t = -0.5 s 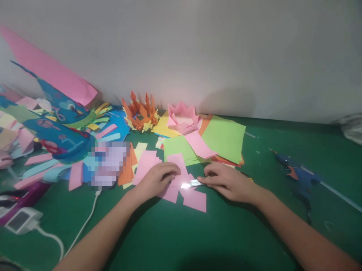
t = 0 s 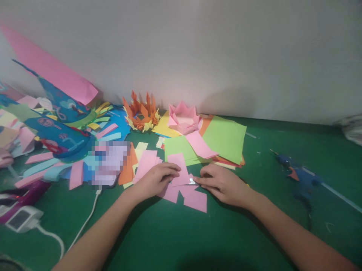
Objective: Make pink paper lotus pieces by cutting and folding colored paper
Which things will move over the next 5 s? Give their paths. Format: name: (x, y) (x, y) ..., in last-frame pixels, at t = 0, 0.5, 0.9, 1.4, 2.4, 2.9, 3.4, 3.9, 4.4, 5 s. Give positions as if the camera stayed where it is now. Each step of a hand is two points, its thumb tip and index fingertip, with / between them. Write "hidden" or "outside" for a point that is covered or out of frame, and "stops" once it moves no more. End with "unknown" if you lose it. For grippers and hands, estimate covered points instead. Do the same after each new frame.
yellow utility knife: (218, 182) (213, 186) (209, 187) (208, 188) (220, 174) (231, 179) stops
pink paper sheet: (179, 169) (179, 169) (179, 169) (179, 170) (178, 167) (178, 170) (177, 170) (175, 172) (171, 164) (157, 160)
pink paper rectangle: (196, 200) (196, 200) (196, 200) (196, 200) (196, 200) (196, 200) (196, 200) (205, 208) (216, 217) (218, 216)
small pink paper offcut: (170, 193) (170, 193) (170, 193) (170, 193) (170, 193) (170, 193) (170, 193) (167, 200) (185, 188) (199, 187)
small pink paper offcut: (189, 188) (189, 188) (189, 188) (189, 188) (189, 188) (189, 185) (188, 182) (188, 180) (206, 178) (210, 181)
left hand: (173, 175)/(182, 178) (172, 176)/(182, 178) (172, 176)/(182, 178) (176, 175)/(182, 178) (180, 182)/(184, 181) (173, 167)/(173, 158) (173, 168)/(176, 159) (169, 169)/(180, 167) (177, 180)/(189, 175) (169, 169)/(165, 170)
right hand: (203, 183)/(192, 181) (202, 186)/(191, 183) (200, 186)/(191, 183) (199, 187)/(190, 184) (206, 177)/(194, 169) (196, 189)/(186, 179) (194, 197)/(182, 185) (190, 224)/(174, 209) (194, 217)/(185, 204) (213, 162)/(207, 158)

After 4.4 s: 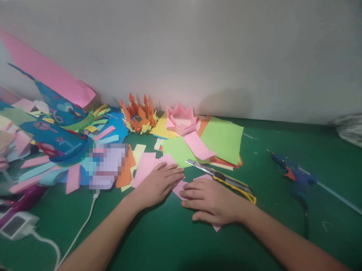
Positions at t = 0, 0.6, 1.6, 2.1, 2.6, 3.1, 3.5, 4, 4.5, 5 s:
pink paper sheet: (168, 166) (155, 163) (150, 169) stops
pink paper sheet: (196, 146) (197, 147) (195, 156) (177, 177) (182, 166) (182, 167) (184, 167) (181, 168) stops
small pink paper offcut: (182, 190) (196, 191) stops
left hand: (175, 182)/(187, 177) (167, 171)/(163, 172) (180, 173)/(186, 170) (183, 176)/(186, 183) (185, 180)/(188, 178) (191, 182)/(188, 176) (190, 185)/(190, 179) (189, 183)/(188, 180) (182, 185)/(181, 186) (182, 179)/(173, 163)
right hand: (192, 219)/(183, 206) (211, 164)/(205, 160) (208, 175)/(197, 168) (194, 184)/(186, 186) (190, 181)/(191, 184) (189, 181)/(193, 174) (189, 181)/(191, 188) (188, 182)/(192, 188) (190, 180)/(196, 191) (189, 181)/(199, 191)

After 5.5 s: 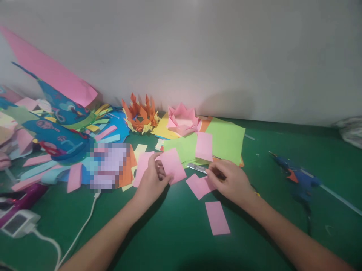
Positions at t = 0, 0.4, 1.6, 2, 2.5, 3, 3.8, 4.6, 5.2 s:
yellow utility knife: (222, 177) (217, 175) (216, 175) (215, 174) (214, 172) (213, 174) (208, 178) (203, 180) (207, 179)
left hand: (172, 175)/(162, 156) (170, 176)/(173, 167) (173, 179)/(176, 176) (172, 175)/(177, 179) (172, 175)/(177, 178) (171, 174)/(177, 178) (172, 175)/(177, 179) (171, 175)/(177, 178) (166, 167)/(164, 154)
right hand: (208, 171)/(213, 178) (219, 177)/(215, 176) (211, 176)/(200, 174) (206, 175)/(194, 175) (211, 174)/(195, 177) (209, 175)/(193, 178) (204, 179)/(189, 180) (204, 181)/(187, 182) (190, 197)/(178, 184)

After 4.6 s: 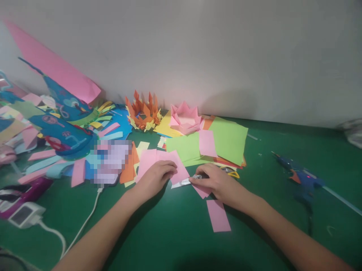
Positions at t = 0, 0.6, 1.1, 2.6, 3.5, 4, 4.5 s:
yellow utility knife: (205, 178) (228, 171) stops
pink paper sheet: (176, 168) (176, 168) (163, 160) (154, 166) stops
pink paper sheet: (208, 144) (208, 144) (208, 144) (184, 165) (194, 164) (195, 166) (194, 167)
left hand: (173, 173)/(179, 176) (168, 165)/(167, 152) (153, 153)/(151, 146) (187, 175)/(184, 171) (193, 178)/(183, 178) (192, 177)/(180, 170) (193, 178)/(182, 171)
right hand: (206, 179)/(189, 180) (193, 195)/(180, 182) (194, 191)/(185, 180) (199, 179)/(189, 177) (195, 175)/(199, 181) stops

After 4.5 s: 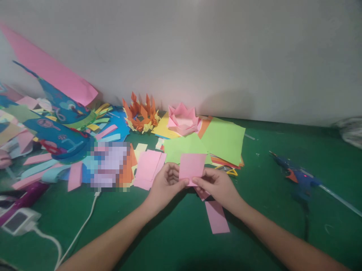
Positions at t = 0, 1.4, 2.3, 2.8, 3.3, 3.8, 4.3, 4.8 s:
yellow utility knife: (225, 172) (225, 172) (205, 179) (211, 165) (212, 169) (212, 169) (217, 173) (217, 176)
pink paper sheet: (191, 169) (194, 166) (179, 162) (171, 165) (176, 168) stops
left hand: (190, 180)/(180, 173) (192, 183)/(188, 176) (173, 174)/(171, 155) (174, 176)/(173, 171) (179, 181)/(173, 173) (179, 181)/(179, 172) (179, 181)/(181, 179) (175, 174)/(181, 179)
right hand: (193, 179)/(197, 184) (190, 184)/(190, 169) (206, 184)/(199, 180) (211, 168)/(201, 162) (209, 168)/(199, 166) (208, 169)/(198, 167) (208, 173)/(198, 173) (210, 177)/(200, 181)

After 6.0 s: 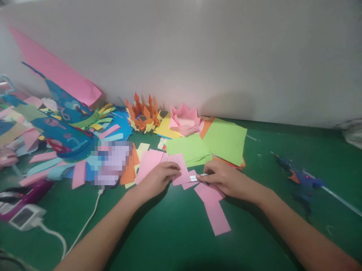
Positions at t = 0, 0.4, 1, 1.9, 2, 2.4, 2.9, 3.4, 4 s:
yellow utility knife: (217, 177) (215, 179) (220, 174) (208, 182) (207, 182) (219, 161) (232, 154) stops
small pink paper offcut: (191, 181) (191, 181) (191, 181) (191, 181) (191, 181) (191, 181) (191, 181) (196, 177) (199, 176)
left hand: (177, 174)/(184, 178) (177, 175)/(184, 179) (177, 174)/(182, 177) (175, 173)/(183, 177) (175, 173)/(183, 177) (182, 181)/(183, 175) (180, 180)/(185, 172) (170, 169)/(177, 165) (159, 165)/(167, 161)
right hand: (209, 178)/(197, 180) (209, 179)/(197, 181) (213, 174)/(199, 176) (201, 183)/(191, 181) (202, 183)/(191, 181) (219, 163)/(204, 159) (214, 161)/(206, 154) (206, 189)/(200, 187) (199, 230)/(182, 205)

